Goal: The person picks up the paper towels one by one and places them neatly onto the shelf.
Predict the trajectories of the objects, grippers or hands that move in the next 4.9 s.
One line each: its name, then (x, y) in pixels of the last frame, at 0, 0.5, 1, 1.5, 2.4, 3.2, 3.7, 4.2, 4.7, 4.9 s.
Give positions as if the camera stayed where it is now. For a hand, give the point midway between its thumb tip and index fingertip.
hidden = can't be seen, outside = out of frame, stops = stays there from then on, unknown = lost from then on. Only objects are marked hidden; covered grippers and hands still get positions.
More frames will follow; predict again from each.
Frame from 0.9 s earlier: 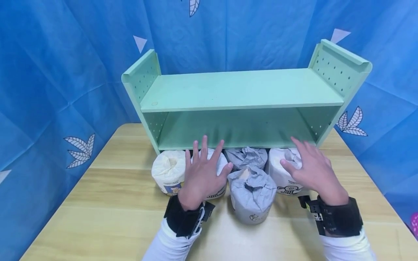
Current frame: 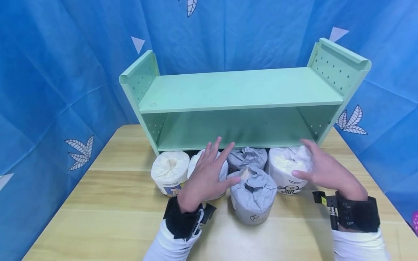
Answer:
white-wrapped paper roll with cartoon print: (288, 170) (288, 170) (288, 171) (288, 171) (289, 172) (291, 174) (293, 175) (297, 170) (298, 168) (299, 167)
left hand: (232, 160) (233, 163) (233, 170) (231, 170) unknown
right hand: (292, 156) (292, 169) (286, 172) (287, 174) (289, 174) (292, 177) (295, 179) (299, 177) (300, 174) (299, 174)

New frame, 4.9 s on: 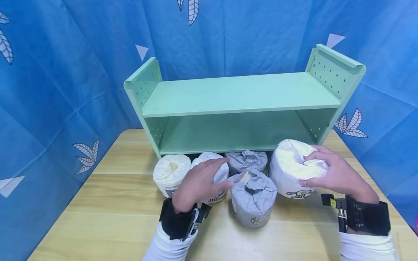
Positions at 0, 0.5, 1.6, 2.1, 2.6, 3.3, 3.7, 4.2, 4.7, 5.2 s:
white-wrapped paper roll with cartoon print: (298, 168) (298, 167) (298, 163) (299, 161) (299, 160) (299, 160) (300, 159) (301, 158) (302, 156) (299, 151)
right hand: (299, 175) (300, 175) (299, 170) (300, 170) (301, 168) (302, 167) (303, 167) (304, 166) (307, 164) (304, 159)

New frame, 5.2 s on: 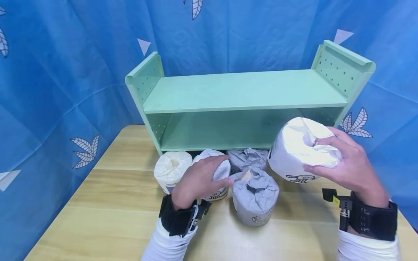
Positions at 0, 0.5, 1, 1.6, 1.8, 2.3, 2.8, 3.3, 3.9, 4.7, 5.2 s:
white-wrapped paper roll with cartoon print: (303, 150) (300, 147) (298, 144) (295, 141) (295, 141) (293, 139) (291, 136) (291, 134) (289, 133) (287, 131) (286, 130)
right hand: (308, 159) (305, 155) (303, 152) (301, 149) (299, 147) (298, 143) (296, 139) (295, 134) (294, 129) (293, 123) (291, 119)

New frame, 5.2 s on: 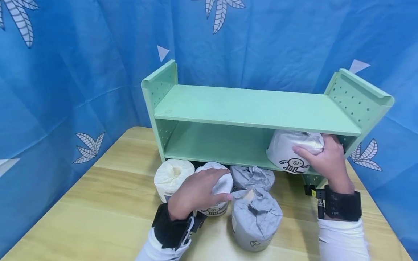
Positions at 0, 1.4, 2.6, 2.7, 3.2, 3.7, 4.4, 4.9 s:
right hand: (300, 139) (307, 140) (298, 169) (290, 177) (279, 196) (271, 211) (266, 220) (258, 230)

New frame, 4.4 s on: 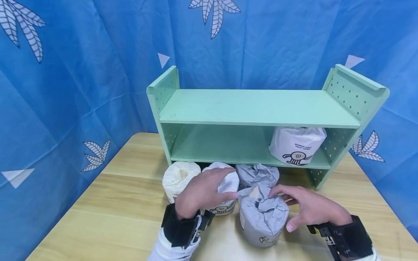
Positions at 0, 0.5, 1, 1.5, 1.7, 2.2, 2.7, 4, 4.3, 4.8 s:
gray-wrapped paper roll: (263, 216) (261, 217) (255, 218) (249, 218) (248, 218) (247, 219) stops
right hand: (273, 215) (266, 226) (259, 229) (250, 215) (253, 211) (249, 212) (247, 215) (251, 217) stops

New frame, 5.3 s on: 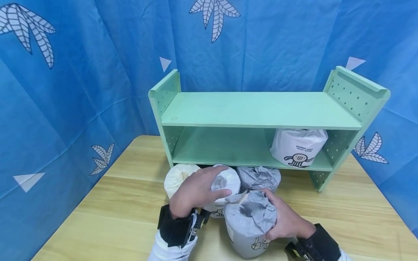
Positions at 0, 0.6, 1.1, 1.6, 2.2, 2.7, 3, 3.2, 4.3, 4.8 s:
gray-wrapped paper roll: (250, 223) (252, 221) (254, 219) (255, 219) (257, 217) (259, 215) (260, 214) (261, 212) (260, 207) (262, 203)
right hand: (254, 215) (256, 214) (258, 212) (259, 212) (261, 210) (263, 208) (264, 207) (266, 206) (264, 202) (266, 197)

